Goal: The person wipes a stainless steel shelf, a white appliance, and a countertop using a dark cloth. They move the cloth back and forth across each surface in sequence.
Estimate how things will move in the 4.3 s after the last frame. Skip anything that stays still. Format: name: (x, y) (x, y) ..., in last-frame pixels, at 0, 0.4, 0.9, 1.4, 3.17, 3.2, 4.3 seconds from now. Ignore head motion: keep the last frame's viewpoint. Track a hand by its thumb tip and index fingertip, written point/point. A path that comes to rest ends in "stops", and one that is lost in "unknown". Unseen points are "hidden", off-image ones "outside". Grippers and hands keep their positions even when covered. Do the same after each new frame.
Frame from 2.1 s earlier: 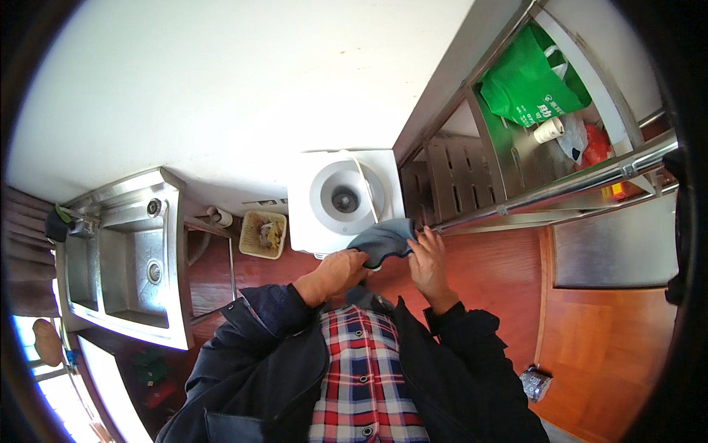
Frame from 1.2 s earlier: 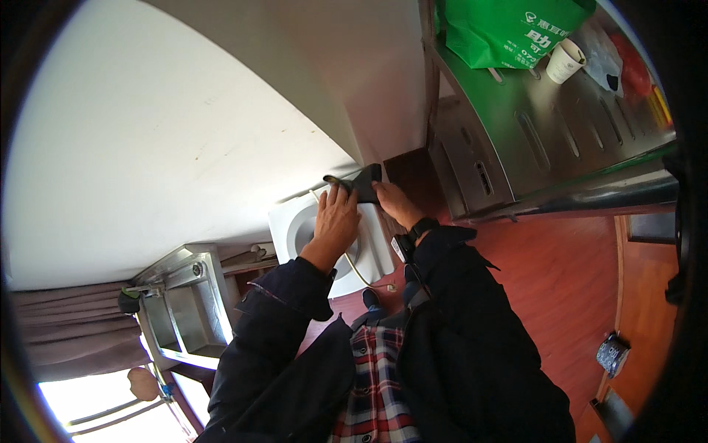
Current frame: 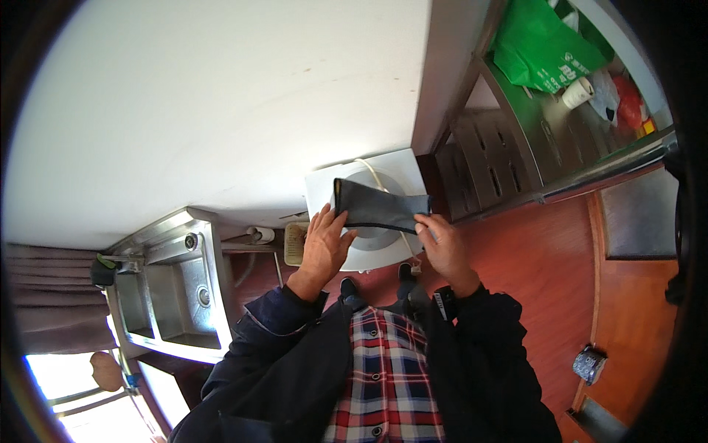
dark grey cloth: (381, 208) (342, 249) (328, 175) (342, 255) (414, 213) (414, 213) (422, 240)
left hand: (354, 234)/(345, 214) (337, 266)/(334, 264) (328, 193)/(334, 202) (351, 268)/(354, 270) (414, 226)/(406, 223) (414, 224)/(406, 221) (414, 255)/(411, 249)
right hand: (419, 229)/(418, 220) (353, 259)/(358, 257) (343, 183)/(343, 169) (342, 274)/(340, 264) (424, 238)/(421, 243) (422, 237)/(420, 242) (425, 260)/(424, 264)

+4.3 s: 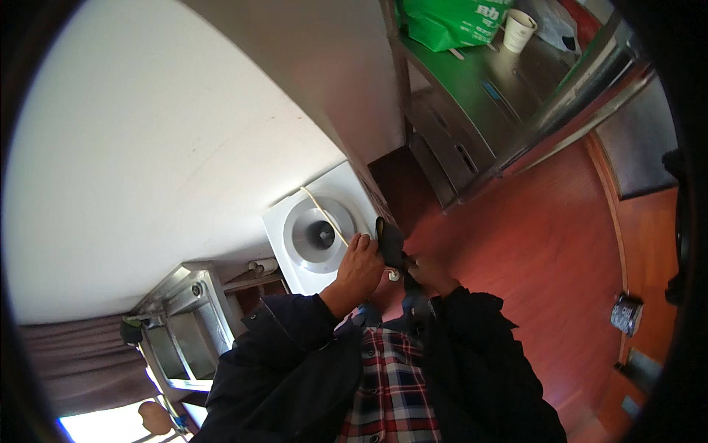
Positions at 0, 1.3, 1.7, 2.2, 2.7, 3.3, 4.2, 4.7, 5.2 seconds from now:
dark grey cloth: (391, 245) (286, 210) (304, 242) (331, 279) (397, 263) (323, 264) (308, 201) (322, 186) (187, 129)
left hand: (379, 265)/(374, 259) (290, 240)/(289, 239) (308, 264)/(315, 273) (362, 283)/(365, 280) (393, 278)/(396, 273) (308, 289)/(302, 278) (304, 244)/(292, 227) (311, 220)/(299, 206) (182, 185)/(157, 168)
right hand: (403, 262)/(406, 265) (308, 208)/(305, 191) (312, 248)/(306, 234) (327, 294)/(318, 286) (412, 272)/(406, 259) (363, 269)/(357, 257) (339, 193)/(342, 178) (353, 184)/(358, 175) (249, 93)/(229, 76)

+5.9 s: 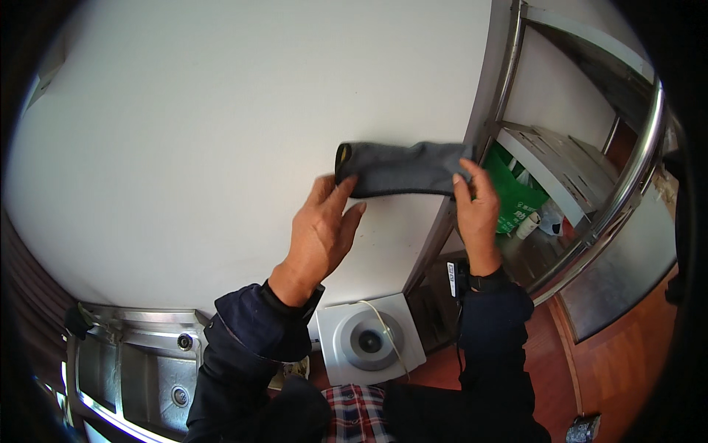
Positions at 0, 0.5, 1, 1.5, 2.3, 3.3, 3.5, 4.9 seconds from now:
dark grey cloth: (404, 169) (361, 180) (307, 198) (290, 218) (254, 238) (213, 300) (215, 344) (190, 441)
left hand: (355, 217)/(350, 191) (306, 222)/(298, 201) (258, 230)/(250, 217) (245, 245)/(239, 233) (210, 252)/(210, 246) (182, 319)/(183, 320) (196, 369)/(197, 368) outside
right hand: (455, 187)/(460, 173) (421, 192)/(425, 177) (367, 201)/(370, 189) (343, 215)/(345, 205) (305, 230)/(301, 220) (236, 292)/(233, 285) (238, 330)/(236, 325) (212, 440)/(212, 438)

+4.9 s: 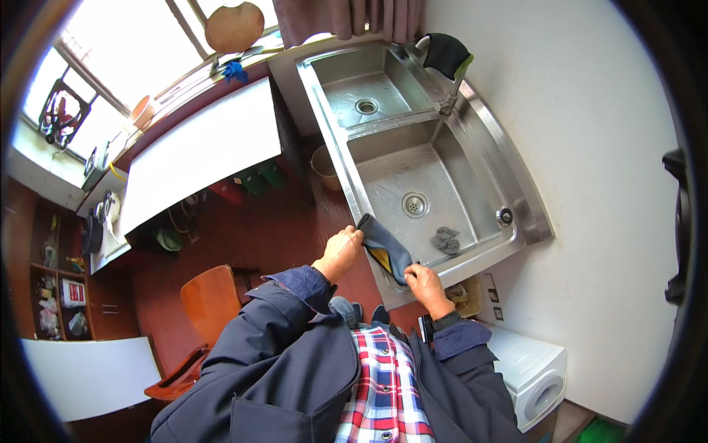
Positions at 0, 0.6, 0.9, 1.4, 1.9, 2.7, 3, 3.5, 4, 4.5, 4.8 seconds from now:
dark grey cloth: (385, 248) (369, 237) (376, 238) (382, 251) (350, 175) (270, 140) (263, 170) (257, 160) (263, 165) (264, 169) (261, 128)
left hand: (358, 249)/(357, 245) (353, 226)/(347, 223) (359, 227)/(355, 222) (363, 233)/(361, 227) (337, 161)/(334, 160) (253, 149)/(251, 147) (245, 184)/(243, 179) (250, 182)/(247, 164) (250, 189)/(251, 169) (249, 187)/(252, 171) (254, 146)/(248, 133)
right hand: (407, 278)/(407, 275) (382, 266)/(384, 267) (382, 266)/(383, 269) (388, 276)/(391, 283) (354, 201)/(357, 207) (290, 139)/(295, 142) (286, 165)/(290, 166) (272, 171)/(267, 156) (270, 181)/(272, 161) (272, 184)/(276, 164) (269, 142)/(272, 126)

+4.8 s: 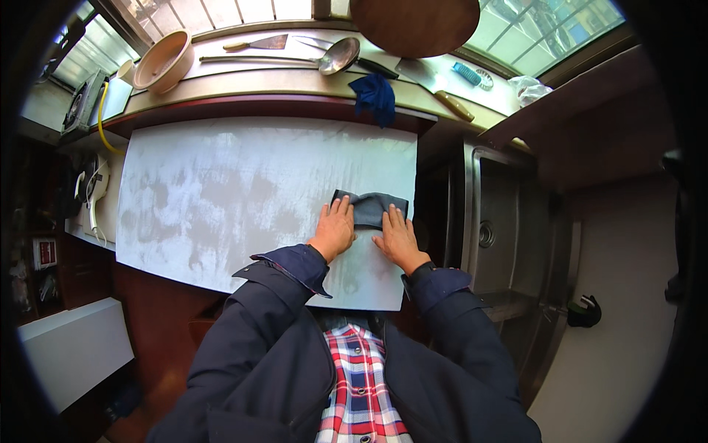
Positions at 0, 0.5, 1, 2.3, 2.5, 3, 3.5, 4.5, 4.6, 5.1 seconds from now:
dark grey cloth: (371, 209) (364, 193) (341, 195) (329, 285) (329, 288) (318, 281) (335, 268) (317, 267) (319, 268) (315, 273)
left hand: (352, 238)/(349, 207) (351, 223)/(344, 192) (329, 226)/(320, 198) (320, 312)/(314, 288) (320, 315)/(315, 291) (312, 306)/(306, 281) (326, 293)/(322, 267) (313, 294)/(302, 278) (315, 295)/(304, 279) (311, 298)/(299, 282)
right hand: (375, 241)/(386, 215) (370, 225)/(380, 198) (350, 222)/(355, 195) (349, 310)/(343, 287) (348, 310)/(342, 288) (339, 305)/(333, 284) (355, 296)/(350, 277) (347, 284)/(337, 264) (349, 288)/(338, 267) (346, 292)/(334, 272)

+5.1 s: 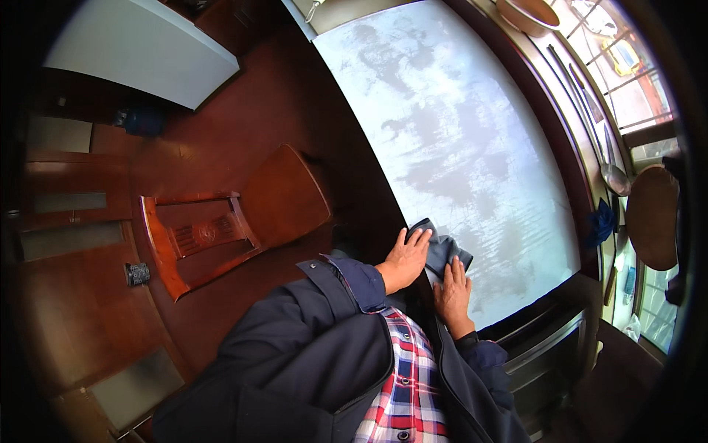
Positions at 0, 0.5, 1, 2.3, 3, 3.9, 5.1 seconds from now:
dark grey cloth: (441, 250) (430, 247) (427, 245) (522, 157) (419, 171) (427, 195) (386, 132)
left hand: (419, 261)/(425, 240) (405, 264)/(416, 237) (400, 263)/(412, 236) (497, 158)/(517, 140) (387, 180)/(415, 158) (389, 207)/(422, 190) (357, 151)/(378, 123)
right hand: (436, 287)/(449, 266) (427, 279)/(439, 261) (417, 278)/(435, 258) (505, 169)/(525, 169) (398, 197)/(427, 193) (401, 216)/(430, 213) (359, 159)/(390, 148)

